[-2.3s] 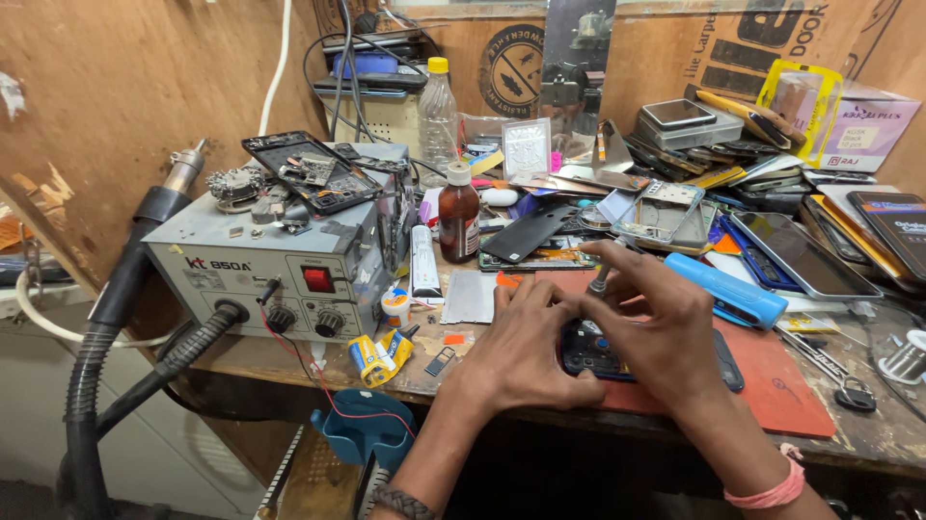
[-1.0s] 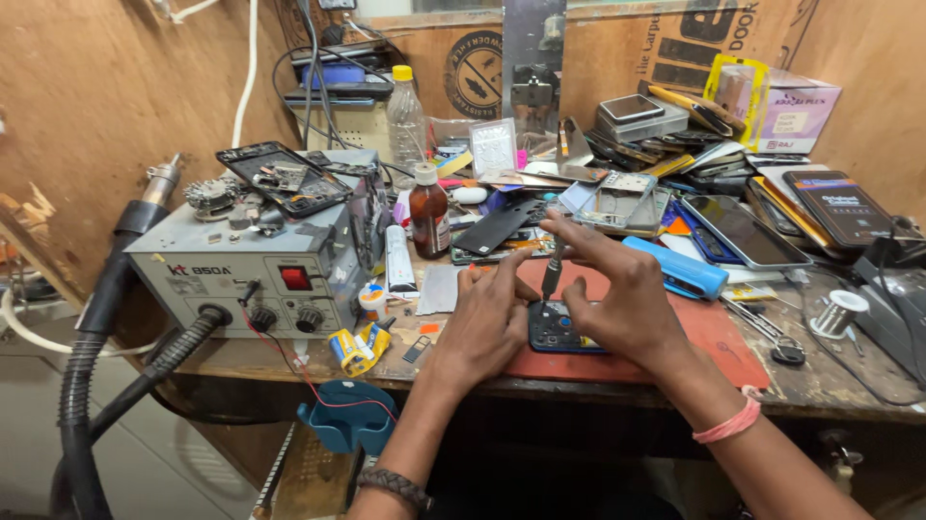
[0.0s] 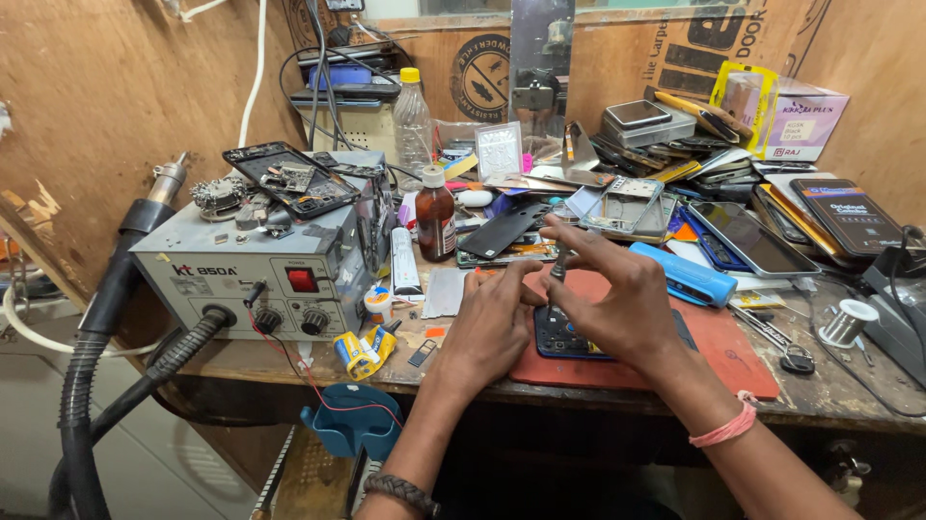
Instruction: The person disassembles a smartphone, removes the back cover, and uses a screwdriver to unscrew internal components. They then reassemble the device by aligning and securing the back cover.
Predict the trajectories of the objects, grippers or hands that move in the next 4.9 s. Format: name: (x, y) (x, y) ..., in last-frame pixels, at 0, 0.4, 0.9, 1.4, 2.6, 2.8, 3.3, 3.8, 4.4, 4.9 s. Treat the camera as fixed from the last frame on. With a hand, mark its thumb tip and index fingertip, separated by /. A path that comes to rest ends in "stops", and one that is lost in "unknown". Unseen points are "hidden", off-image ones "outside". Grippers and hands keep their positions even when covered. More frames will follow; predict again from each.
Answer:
silver precision screwdriver: (558, 270) (557, 275) (556, 277) (560, 269) (609, 256) (601, 256) (570, 264) (551, 260) (557, 259) (563, 258)
left hand: (525, 301)/(540, 263) (524, 303)/(541, 270) (524, 303)/(541, 271) (526, 299)/(540, 272) (515, 297)/(512, 287) (542, 316)/(542, 286) (537, 324)/(544, 269) (530, 322)/(532, 249) (523, 320)/(525, 240) (526, 314)/(533, 241)
right hand: (561, 288)/(548, 214) (566, 280)/(547, 217) (564, 284)/(548, 217) (552, 285)/(558, 214) (597, 259)/(639, 204) (586, 264)/(622, 203) (555, 278)/(575, 217) (534, 271)/(531, 220) (552, 270)/(550, 208) (558, 278)/(563, 202)

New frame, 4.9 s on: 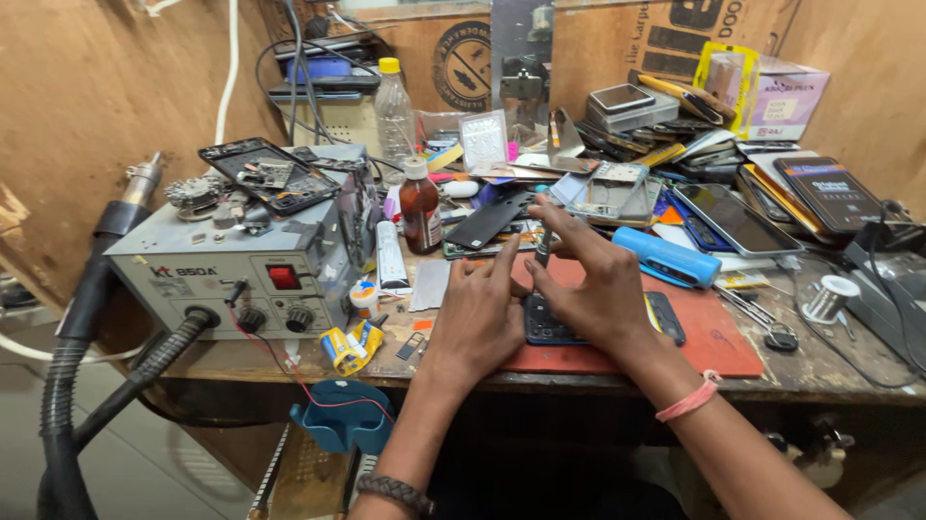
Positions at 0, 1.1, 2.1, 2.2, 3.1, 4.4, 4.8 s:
silver precision screwdriver: (543, 247) (545, 247) (541, 246) (540, 253) (575, 228) (655, 226) (631, 240)
left hand: (510, 304)/(514, 231) (507, 297)/(521, 244) (511, 292)/(525, 283) (510, 291)/(526, 281) (512, 291)/(526, 275) (560, 345)/(546, 265) (560, 345)/(550, 260)
right hand: (540, 267)/(540, 191) (543, 263)/(539, 197) (538, 268)/(538, 203) (544, 261)/(541, 198) (558, 235)/(586, 177) (629, 229)/(687, 175) (614, 250)/(663, 190)

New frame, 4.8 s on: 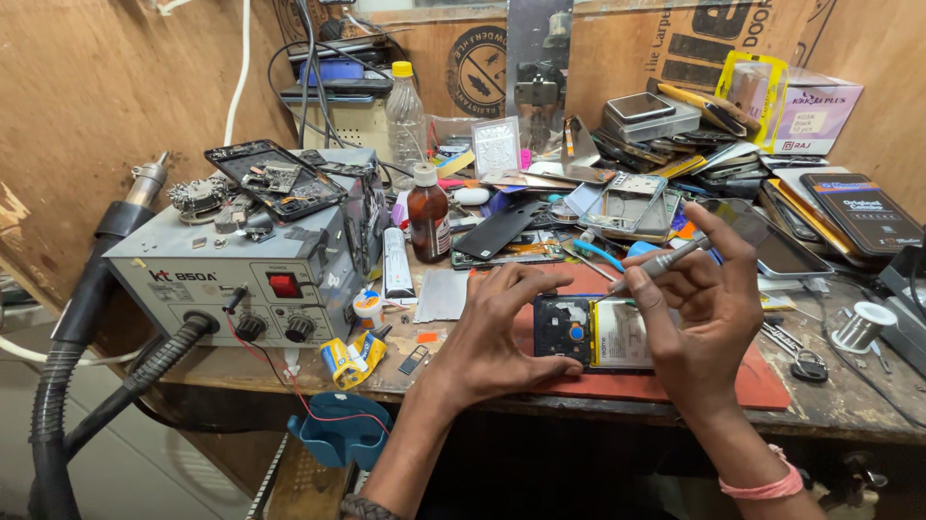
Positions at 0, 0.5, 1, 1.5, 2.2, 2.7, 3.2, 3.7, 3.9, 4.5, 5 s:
silver precision screwdriver: (658, 264) (675, 256) (660, 256) (646, 250) (649, 251) (645, 253) (631, 260) (600, 273) (576, 293) stops
left hand: (575, 375)/(567, 281) (575, 375)/(572, 266) (578, 376)/(571, 263) (548, 364)/(574, 278) (551, 351)/(561, 289) (519, 307)/(544, 288) (533, 316)/(544, 288) (533, 328)/(546, 310) (528, 328)/(541, 311) (520, 326)/(542, 293) (513, 321)/(540, 284)
right hand: (639, 275)/(697, 210) (656, 260)/(728, 203) (635, 261)/(697, 203) (626, 264)/(665, 197) (625, 263)/(673, 201) (624, 262)/(669, 200) (612, 273)/(646, 208) (586, 287)/(613, 217) (563, 313)/(583, 239) (554, 321)/(575, 246) (552, 325)/(572, 247)

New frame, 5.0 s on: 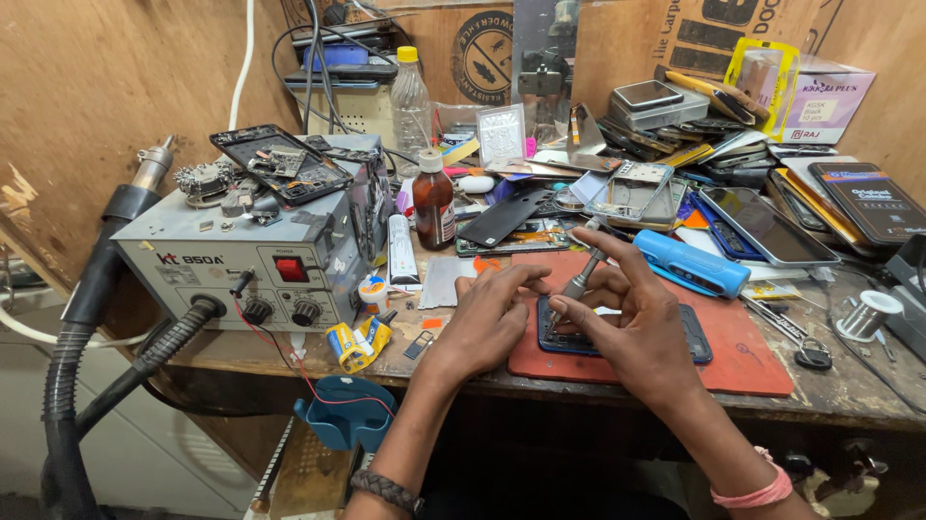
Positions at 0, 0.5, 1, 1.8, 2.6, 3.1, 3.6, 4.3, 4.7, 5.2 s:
silver precision screwdriver: (577, 283) (572, 286) (560, 291) (563, 287) (549, 277) (513, 262) (500, 272) stops
light blue rotary tool with metal rod: (692, 263) (692, 263) (692, 263) (692, 263) (692, 263) (698, 248) (748, 288) (679, 313) (687, 309) (710, 308)
small metal bracket: hidden hidden hidden hidden hidden hidden hidden hidden (645, 266) (551, 274)
left hand: (517, 307)/(544, 270) (519, 309)/(544, 272) (525, 307)/(542, 274) (524, 288)/(541, 258) (546, 296)/(541, 280) (529, 301)/(538, 277) (554, 361)/(557, 282) (598, 302)/(584, 287) (645, 263)/(632, 262) (550, 262)/(539, 259)
right hand: (556, 310)/(578, 232) (550, 317)/(570, 236) (537, 314)/(543, 243) (554, 303)/(550, 231) (589, 262)/(593, 222) (667, 262)/(701, 234) (724, 233)/(708, 274) (682, 243)/(633, 266) (686, 242)/(641, 259) (709, 244)/(655, 268)

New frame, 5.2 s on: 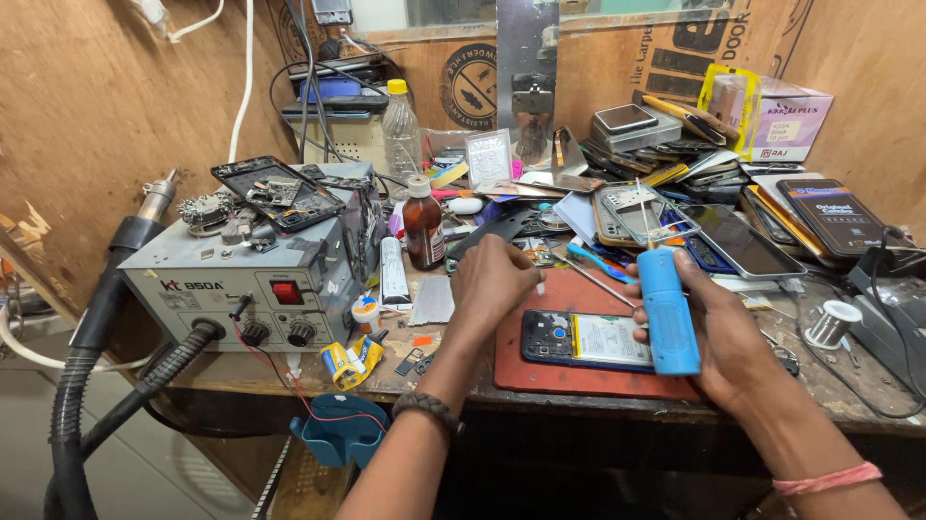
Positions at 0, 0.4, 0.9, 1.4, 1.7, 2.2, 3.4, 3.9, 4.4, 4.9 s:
light blue rotary tool with metal rod: (667, 311) (694, 374) (687, 399) (684, 395) (680, 394) (674, 392) (670, 392) (670, 396) (695, 270) (652, 267)
left hand: (539, 274)/(529, 272) (528, 357)/(537, 296) (526, 362)/(536, 284) (524, 357)/(537, 286) (523, 357)/(536, 286) (524, 357)/(537, 288) (525, 360)/(539, 289) (524, 361)/(537, 292) (516, 329)/(530, 289) (470, 289)/(496, 268)
right hand: (684, 254)/(637, 278) (672, 367)/(668, 346) (656, 402)/(657, 363) (657, 403)/(657, 361) (653, 401)/(649, 358) (648, 399)/(648, 357) (647, 401)/(641, 358) (653, 405)/(648, 361) (675, 283)/(686, 248) (642, 281)/(641, 251)

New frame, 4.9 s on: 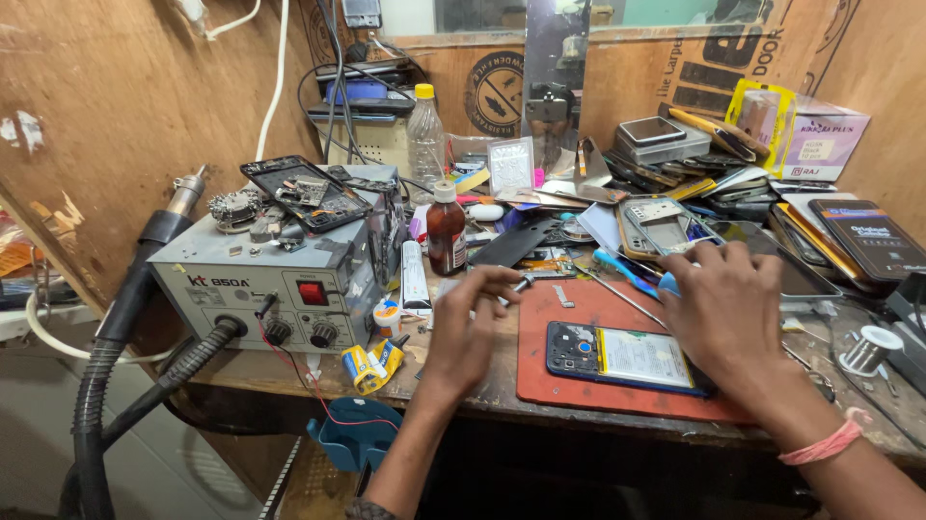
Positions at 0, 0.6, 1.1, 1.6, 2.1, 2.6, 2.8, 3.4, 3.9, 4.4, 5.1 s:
dark blue smartphone with exposed battery: (629, 360) (629, 360) (629, 360) (629, 360) (632, 365) (630, 364) (630, 364) (622, 360) (632, 358) (630, 336) (647, 291)
silver precision screwdriver: (511, 293) (511, 300) (568, 290) (627, 289) (579, 316) (580, 315) (588, 314) (646, 293) (655, 300) (622, 297) (617, 319)
light blue rotary tool with metal rod: (676, 286) (729, 315) (729, 315) (729, 315) (729, 315) (729, 315) (729, 315) (729, 315) hidden hidden hidden
left hand: (488, 300)/(514, 280) (492, 298)/(504, 293) (535, 301)/(537, 282) (507, 317)/(516, 298) (549, 342)/(557, 331) (553, 340)/(555, 331) (549, 338)/(555, 335) (515, 330)/(509, 322) (578, 380)/(580, 326) (582, 343)/(575, 318) (515, 264)/(525, 251)
right hand: (662, 299)/(662, 268) (513, 307)/(515, 282) (573, 298)/(573, 281) (640, 282)/(654, 255) (570, 325)/(585, 262) (570, 324)/(586, 262) (588, 312)/(610, 254) (645, 288)/(694, 243) (652, 309)/(652, 289) (630, 305)/(632, 293) (652, 295)/(651, 278)

